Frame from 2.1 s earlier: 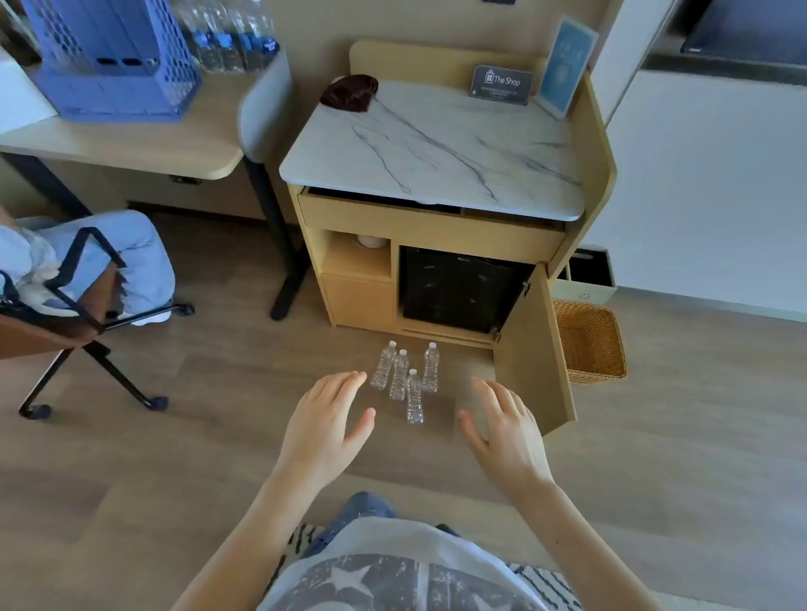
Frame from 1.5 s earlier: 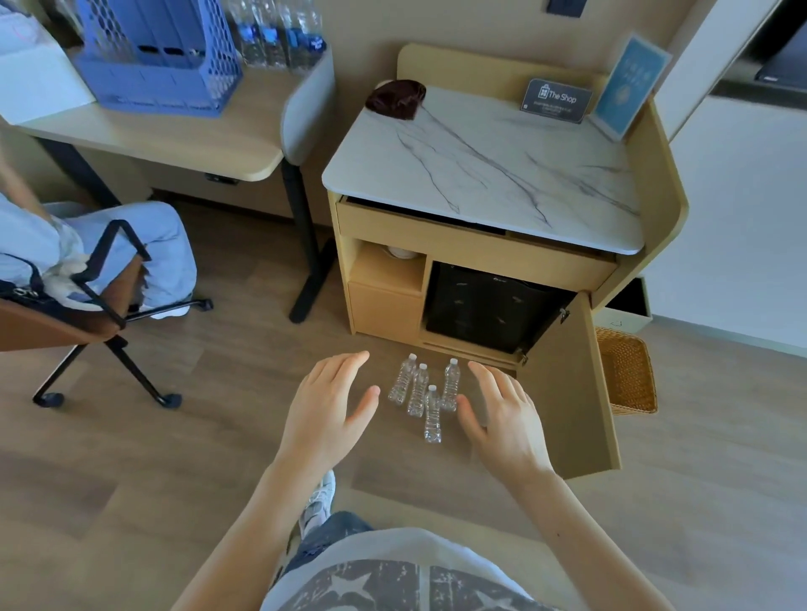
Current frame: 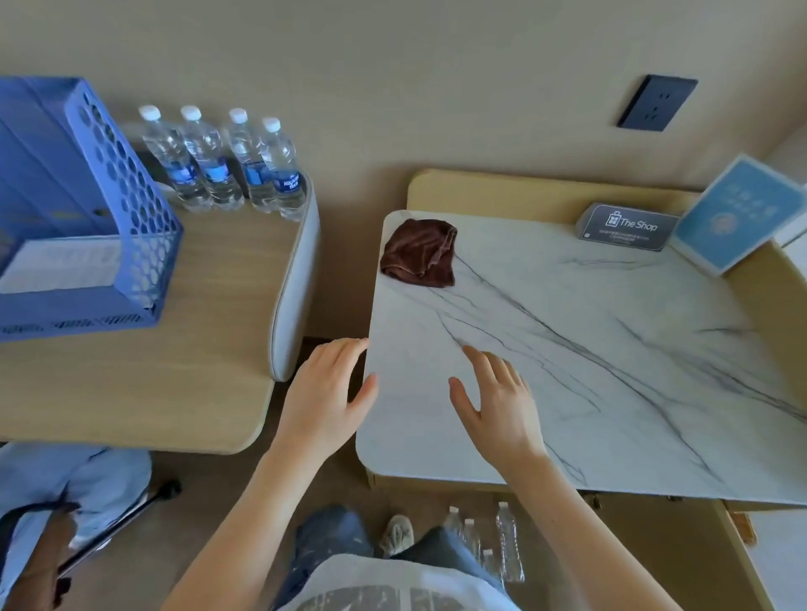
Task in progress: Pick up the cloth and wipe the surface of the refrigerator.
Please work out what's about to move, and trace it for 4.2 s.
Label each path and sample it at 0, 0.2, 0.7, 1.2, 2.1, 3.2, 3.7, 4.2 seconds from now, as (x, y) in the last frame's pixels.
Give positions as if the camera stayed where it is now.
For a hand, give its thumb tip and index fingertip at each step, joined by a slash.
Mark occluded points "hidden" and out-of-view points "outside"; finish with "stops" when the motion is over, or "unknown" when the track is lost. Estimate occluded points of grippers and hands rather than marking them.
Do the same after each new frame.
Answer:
dark brown cloth: (420, 253) (420, 253) (420, 253) (415, 249) (421, 280) (474, 388) (404, 563) outside
left hand: (372, 375)/(364, 350) (374, 356)/(370, 333) (372, 247)/(373, 240) (370, 251)/(370, 244) (367, 268)/(366, 263) (393, 377)/(389, 355) (298, 529)/(311, 485) outside
right hand: (456, 379)/(468, 354) (439, 367)/(453, 345) (422, 248)/(438, 230) (408, 257)/(430, 229) (415, 285)/(428, 262) (465, 389)/(486, 355) (391, 564)/(425, 525) outside

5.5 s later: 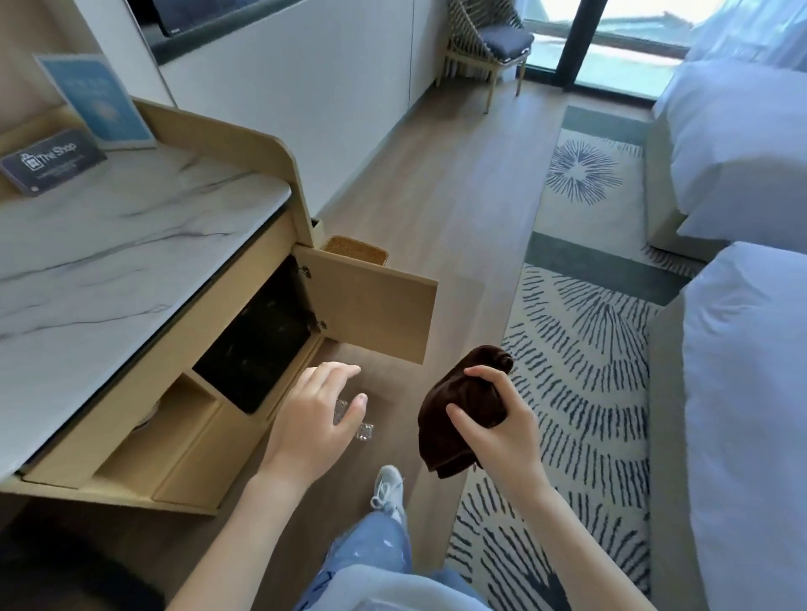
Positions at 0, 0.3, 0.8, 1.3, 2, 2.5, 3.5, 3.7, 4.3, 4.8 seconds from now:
dark brown cloth: (462, 408) (418, 308) (334, 231) (301, 260) (297, 346) (288, 332) (255, 331) (244, 350) stops
left hand: (359, 396)/(357, 378) (344, 315)/(340, 305) (283, 267)/(272, 264) (282, 301)/(271, 307) (281, 360)/(272, 356) (254, 345)/(241, 337) (218, 356)/(205, 349) (217, 358)/(206, 348) stops
right hand: (452, 410)/(465, 374) (411, 312)/(416, 280) (335, 240)/(324, 212) (304, 269)/(287, 250) (296, 351)/(287, 339) (286, 337)/(278, 326) (247, 331)/(253, 309) (237, 353)/(237, 334) (236, 355)/(234, 340) (237, 355)/(235, 341)

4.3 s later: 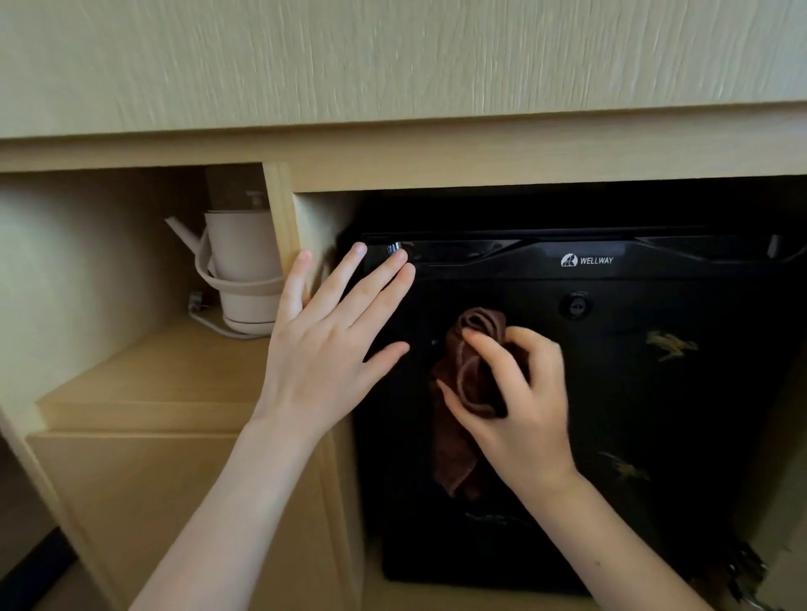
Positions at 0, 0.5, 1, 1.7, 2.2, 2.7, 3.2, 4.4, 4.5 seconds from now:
dark brown cloth: (468, 391) (464, 395) (467, 409) (546, 384) (443, 359) (467, 362) (444, 369) (710, 363) (700, 359)
left hand: (398, 328)/(397, 255) (395, 328)/(396, 255) (396, 330)/(397, 255) (399, 302)/(408, 250) (368, 311)/(370, 258) (374, 332)/(371, 267) (370, 335)/(369, 270) (517, 318)/(525, 238) (517, 322)/(525, 242)
right hand: (452, 376)/(482, 328) (454, 374)/(480, 331) (460, 385)/(484, 342) (535, 364)/(568, 318) (427, 345)/(448, 308) (450, 339)/(483, 298) (426, 342)/(461, 305) (713, 323)/(763, 296) (696, 315)/(752, 298)

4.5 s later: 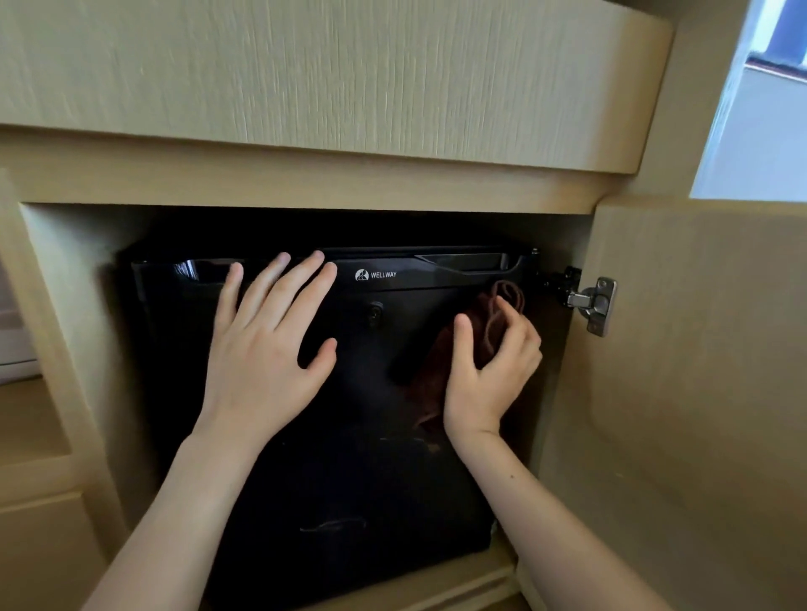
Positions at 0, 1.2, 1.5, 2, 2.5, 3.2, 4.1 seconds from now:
dark brown cloth: (465, 349) (473, 334) (479, 379) (481, 404) (470, 403) (448, 355) (413, 420)
left hand: (324, 333)/(324, 259) (314, 339)/(308, 266) (311, 342)/(309, 266) (313, 340)/(308, 267) (311, 340)/(307, 268) (312, 341)/(308, 267) (306, 340)/(299, 278)
right hand: (458, 315)/(494, 300) (470, 295)/(497, 296) (480, 334)/(508, 339) (492, 363)/(512, 375) (470, 364)/(496, 367) (445, 310)/(472, 311) (396, 385)/(426, 376)

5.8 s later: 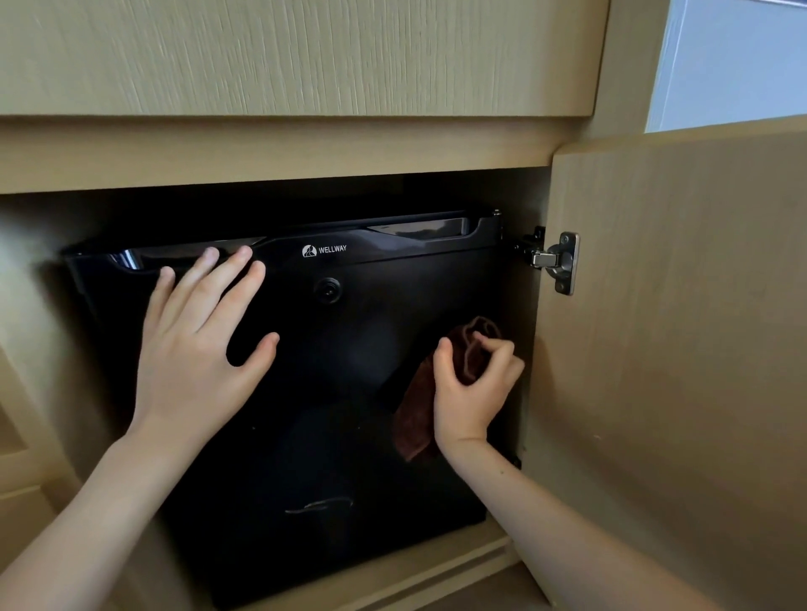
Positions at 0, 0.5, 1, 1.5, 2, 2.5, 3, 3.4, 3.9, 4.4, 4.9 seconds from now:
dark brown cloth: (444, 382) (429, 298) (427, 303) (426, 397) (403, 362) (424, 363) (433, 380) (441, 402) (448, 420) (456, 425) (388, 416)
left hand: (266, 327)/(251, 262) (266, 327)/(251, 262) (267, 327)/(253, 262) (267, 326)/(250, 260) (267, 325)/(250, 263) (297, 359)/(297, 306) (296, 362)/(293, 314) (295, 360)/(292, 313) (294, 359)/(291, 312) (294, 360)/(293, 311) (261, 361)/(257, 309)
right hand: (442, 340)/(471, 341) (441, 248)/(462, 256) (447, 267)/(458, 242) (406, 380)/(432, 350) (389, 339)/(416, 314) (416, 335)/(440, 314) (424, 352)/(445, 333) (441, 370)/(460, 359) (448, 388)/(466, 377) (452, 398)/(472, 385) (374, 392)/(401, 370)

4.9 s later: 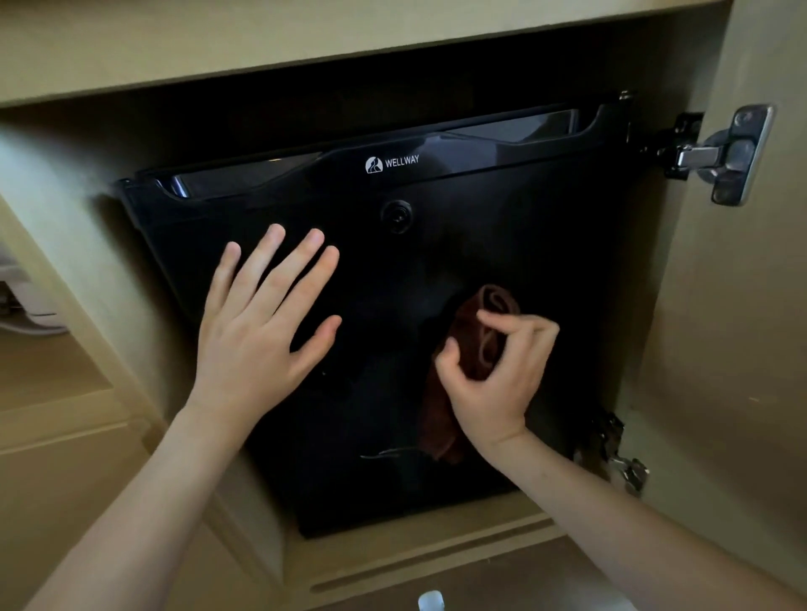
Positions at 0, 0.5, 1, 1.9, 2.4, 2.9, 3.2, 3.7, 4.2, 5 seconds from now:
dark brown cloth: (468, 367) (455, 340) (411, 349) (396, 373) (337, 390) (294, 402) (326, 400) (326, 409) (350, 381) (372, 423)
left hand: (326, 303)/(318, 244) (301, 311)/(297, 255) (298, 311)/(294, 257) (237, 343)/(222, 273) (240, 347)/(227, 274) (237, 347)/(227, 273) (230, 347)/(227, 276) (229, 344)/(226, 276) (231, 343)/(226, 275) (276, 337)/(268, 268)
right hand: (451, 339)/(483, 315) (435, 309)/(468, 284) (391, 319)/(421, 291) (372, 349)/(390, 317) (318, 367)/(327, 336) (273, 382)/(283, 353) (303, 372)/(313, 348) (305, 383)/(313, 358) (329, 353)/(343, 325) (358, 387)/(402, 371)

